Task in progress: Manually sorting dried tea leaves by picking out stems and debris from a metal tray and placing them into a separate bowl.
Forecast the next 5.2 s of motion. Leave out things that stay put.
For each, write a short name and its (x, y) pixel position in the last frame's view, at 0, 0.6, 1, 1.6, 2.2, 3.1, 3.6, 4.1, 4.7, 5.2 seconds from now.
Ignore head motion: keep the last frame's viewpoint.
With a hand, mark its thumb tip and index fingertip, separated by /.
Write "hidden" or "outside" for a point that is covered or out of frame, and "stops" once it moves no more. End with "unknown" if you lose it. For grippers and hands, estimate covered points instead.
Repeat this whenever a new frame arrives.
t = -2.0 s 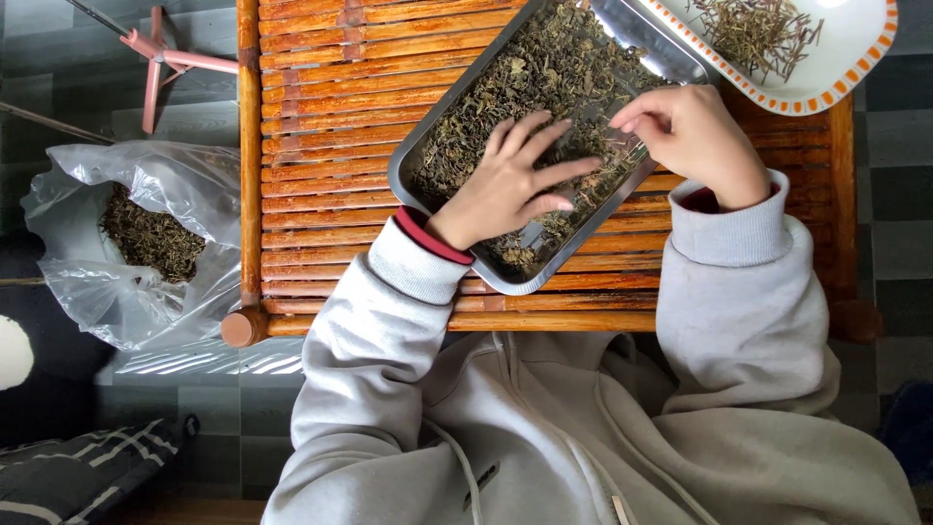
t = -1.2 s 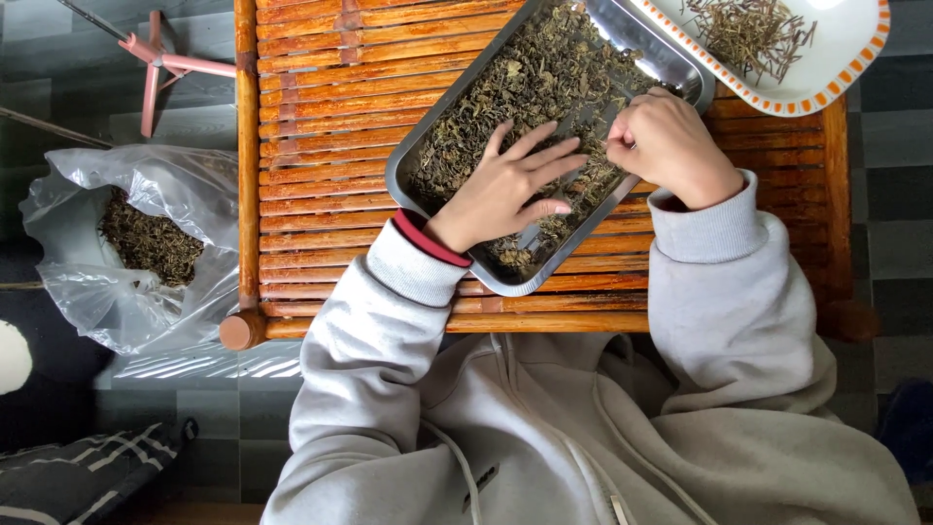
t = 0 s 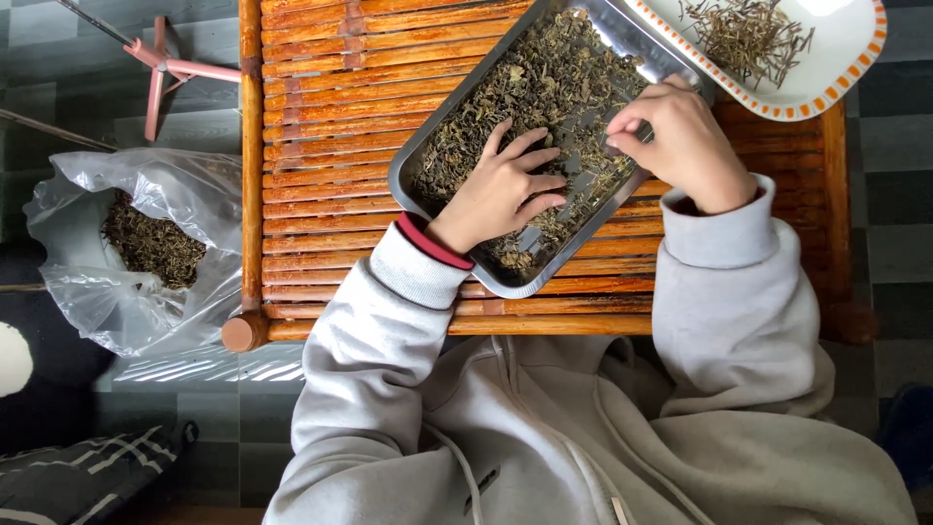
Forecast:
thin brown tea stem: hidden hidden hidden hidden hidden (602, 157) (611, 140) (768, 48) hidden hidden
right hand: (609, 142)/(607, 134) (609, 139)/(607, 144) (739, 42)/(762, 19) (600, 139)/(598, 140) (724, 58)/(723, 59) (602, 153)/(603, 154) (608, 144)/(615, 143) (776, 38)/(770, 45) (605, 143)/(635, 162) (604, 156)/(618, 160)

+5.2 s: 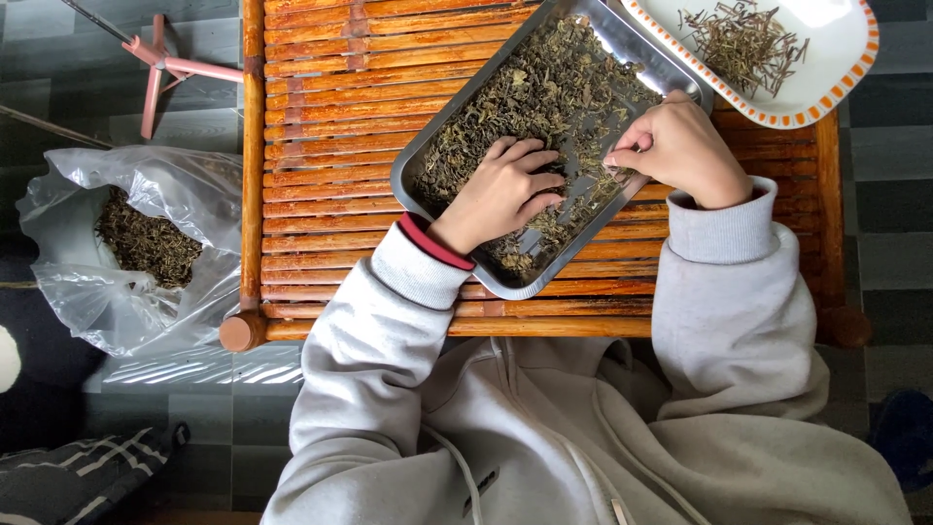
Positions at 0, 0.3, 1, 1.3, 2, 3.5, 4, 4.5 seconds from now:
thin brown tea stem: (605, 165) (604, 167) (776, 54) hidden hidden hidden hidden hidden
thin brown tea stem: hidden hidden hidden hidden hidden (589, 182) (581, 183) (741, 56)
right hand: (605, 161)/(618, 165) (604, 165)/(613, 160) (787, 49)/(787, 60) (636, 120)/(640, 121) (598, 174)/(608, 167) (591, 189)/(592, 181) (581, 188)/(593, 185) (756, 49)/(745, 53)

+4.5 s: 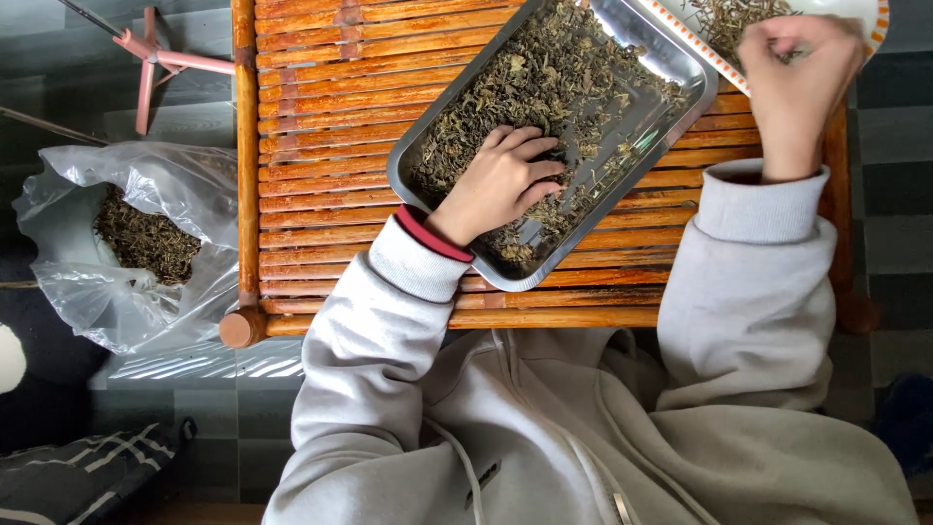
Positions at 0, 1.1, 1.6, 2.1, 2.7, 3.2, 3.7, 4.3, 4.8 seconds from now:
thin brown tea stem: hidden hidden (581, 180) (596, 155) hidden hidden hidden hidden hidden
thin brown tea stem: hidden hidden hidden hidden hidden (589, 167) (752, 43) hidden hidden
left hand: (559, 187)/(561, 171) (559, 186)/(559, 171) (559, 183)/(557, 173) (559, 187)/(559, 172) (558, 186)/(558, 170) (546, 179)/(549, 164) (545, 188)/(546, 187) (525, 202)/(535, 186) (524, 198)/(532, 185)
right hand: (760, 27)/(749, 32) (599, 172)/(600, 174) (590, 182)/(595, 183) (598, 155)/(643, 163) (614, 144)/(616, 135) (588, 172)/(619, 184) (763, 42)/(750, 53) (550, 212)/(547, 213) (539, 210)/(542, 216)

